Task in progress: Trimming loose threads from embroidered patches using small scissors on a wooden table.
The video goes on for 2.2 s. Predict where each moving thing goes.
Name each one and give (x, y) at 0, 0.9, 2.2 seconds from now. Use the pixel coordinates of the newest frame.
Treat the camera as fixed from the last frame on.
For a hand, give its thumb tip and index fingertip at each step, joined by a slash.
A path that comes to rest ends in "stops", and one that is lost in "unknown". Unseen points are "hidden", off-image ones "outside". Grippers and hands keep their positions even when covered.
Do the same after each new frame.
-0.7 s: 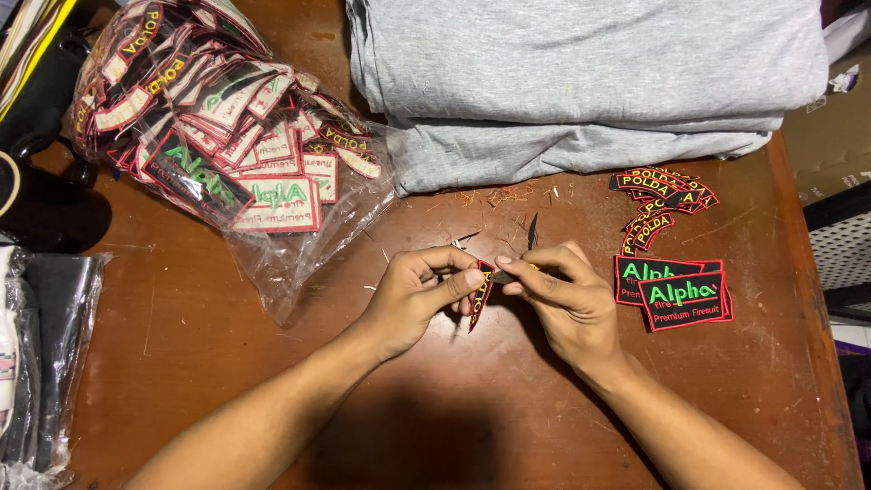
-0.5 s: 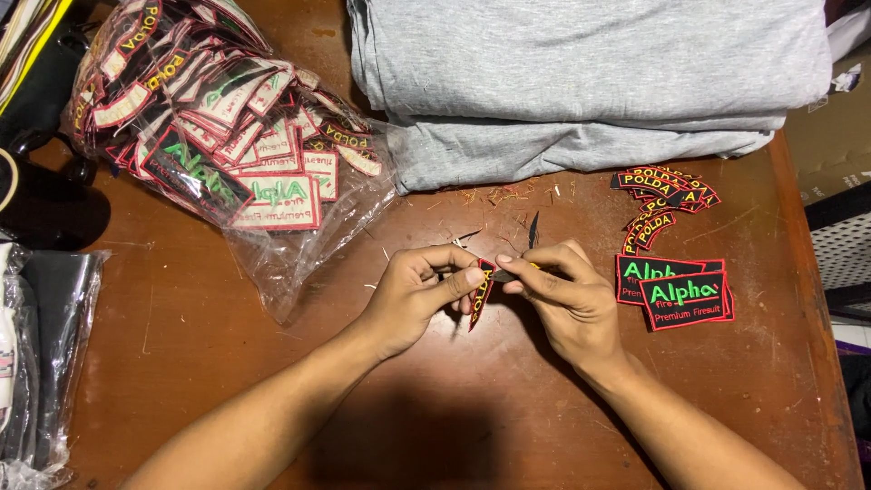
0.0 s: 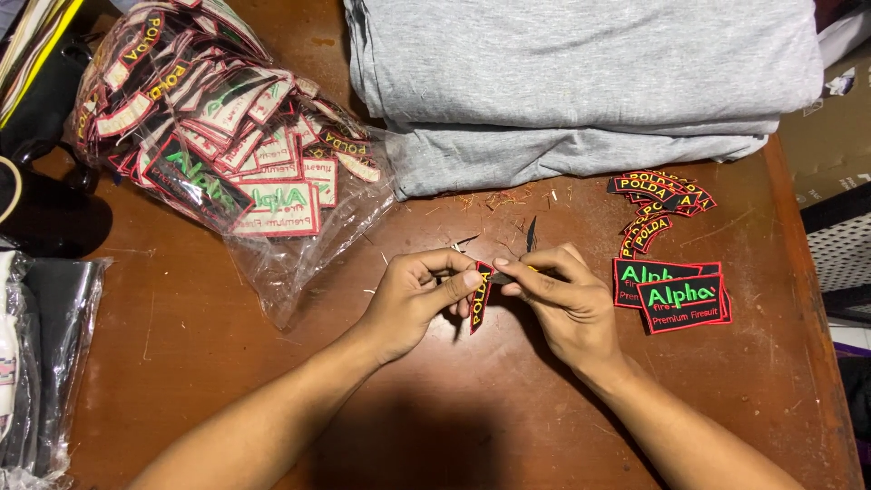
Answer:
curved black POLDA patch: (479, 295) (482, 294) (501, 249)
small black thread snips: (514, 279) (554, 278) (573, 282)
left hand: (478, 277)/(484, 284) (485, 276)/(486, 266) (452, 248)/(461, 235)
right hand: (504, 287)/(502, 264) (538, 258)/(532, 223) (540, 250)/(540, 238)

